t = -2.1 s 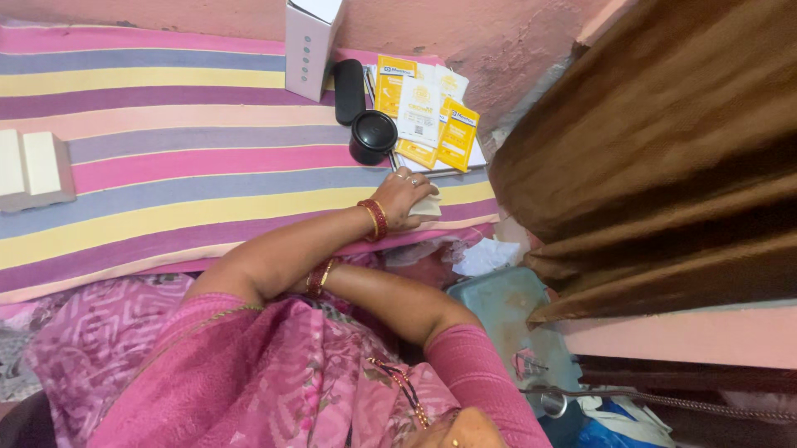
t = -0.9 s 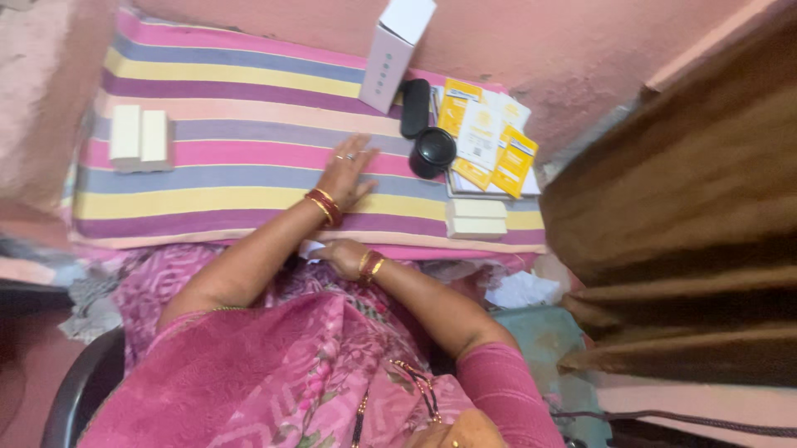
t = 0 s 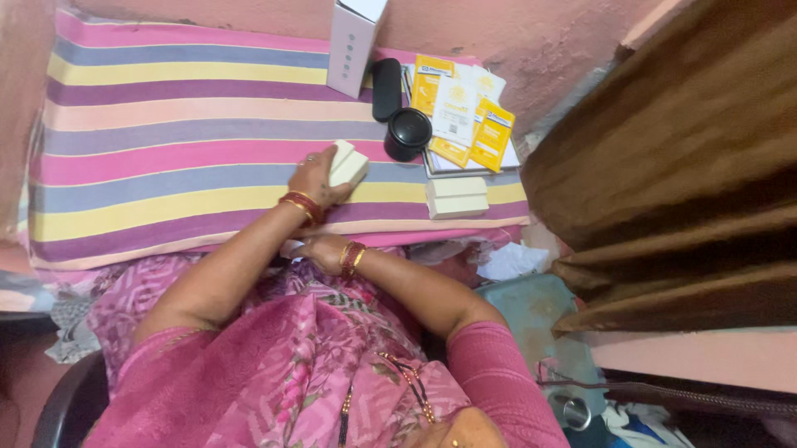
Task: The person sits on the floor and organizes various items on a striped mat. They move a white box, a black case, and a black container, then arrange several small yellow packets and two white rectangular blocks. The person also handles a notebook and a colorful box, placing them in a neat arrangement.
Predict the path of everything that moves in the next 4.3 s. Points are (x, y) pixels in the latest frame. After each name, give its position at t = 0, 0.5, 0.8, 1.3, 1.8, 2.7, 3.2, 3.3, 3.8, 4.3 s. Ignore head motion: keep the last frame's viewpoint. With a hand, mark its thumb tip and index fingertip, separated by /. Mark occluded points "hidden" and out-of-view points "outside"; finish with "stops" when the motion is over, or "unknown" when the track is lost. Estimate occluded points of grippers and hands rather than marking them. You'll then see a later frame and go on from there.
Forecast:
cream rectangular block: (346, 165) (407, 181) stops
white wiping cloth: (293, 249) (279, 243) (287, 222) (300, 188) (307, 181) (254, 178) (249, 141) (280, 135) (368, 180) (299, 129)
left hand: (347, 188)/(330, 145) (399, 218)/(401, 166) (375, 197)/(371, 162) (262, 172)/(245, 149) (289, 189)/(288, 184) (230, 191)/(220, 174) (225, 150)/(223, 142) (251, 151)/(251, 142) (351, 208)/(360, 198) (283, 150)/(280, 148)
right hand: (307, 254)/(287, 255) (303, 248)/(287, 244) (305, 239)/(291, 235) (347, 175)/(356, 158) (345, 177)/(351, 163) (330, 185)/(334, 171) (289, 245)/(280, 238) (283, 265)/(273, 259) (304, 278)/(297, 268) (312, 280)/(302, 269)

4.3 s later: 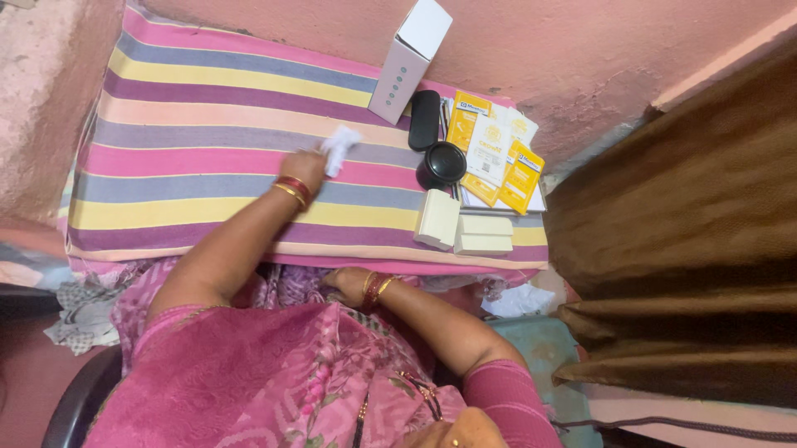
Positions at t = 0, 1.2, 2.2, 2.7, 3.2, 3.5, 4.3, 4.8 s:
white wiping cloth: (337, 148) (222, 34) (167, 42) (135, 80) (104, 163) (174, 177) (346, 187) (123, 131)
left hand: (320, 166)/(317, 164) (264, 77)/(232, 44) (176, 65)/(147, 41) (149, 110)/(112, 84) (138, 192)/(96, 176) (175, 194)/(175, 176) (334, 209)/(355, 188) (159, 147)/(150, 125)
right hand: (330, 297)/(321, 284) (337, 300)/(321, 288) (337, 288)/(325, 279) (336, 280)/(323, 271) (326, 279)/(317, 267) (325, 280)/(316, 266) (333, 279)/(322, 265) (331, 279)/(322, 266)

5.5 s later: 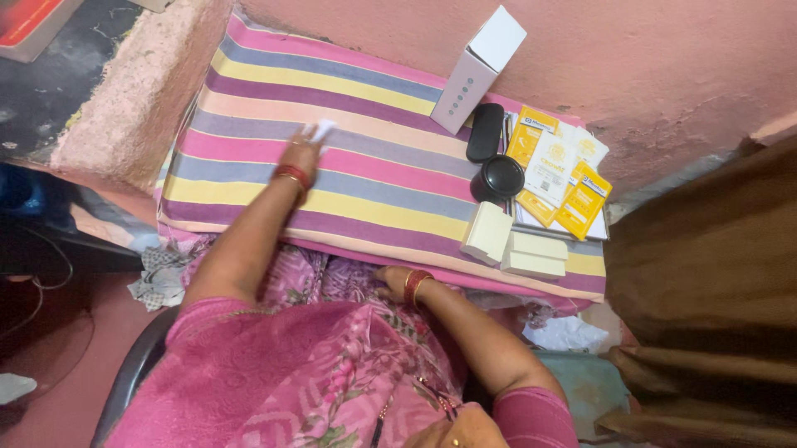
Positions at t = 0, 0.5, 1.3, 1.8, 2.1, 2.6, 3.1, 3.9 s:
white wiping cloth: (320, 131) (366, 96) (258, 82) (213, 136) (197, 166) (320, 170) (236, 159) (219, 254)
left hand: (319, 147)/(326, 132) (367, 110)/(366, 96) (255, 105)/(249, 78) (196, 159)/(207, 135) (189, 191)/(189, 165) (305, 198)/(323, 165) (228, 182)/(227, 156) (226, 223)/(230, 218)

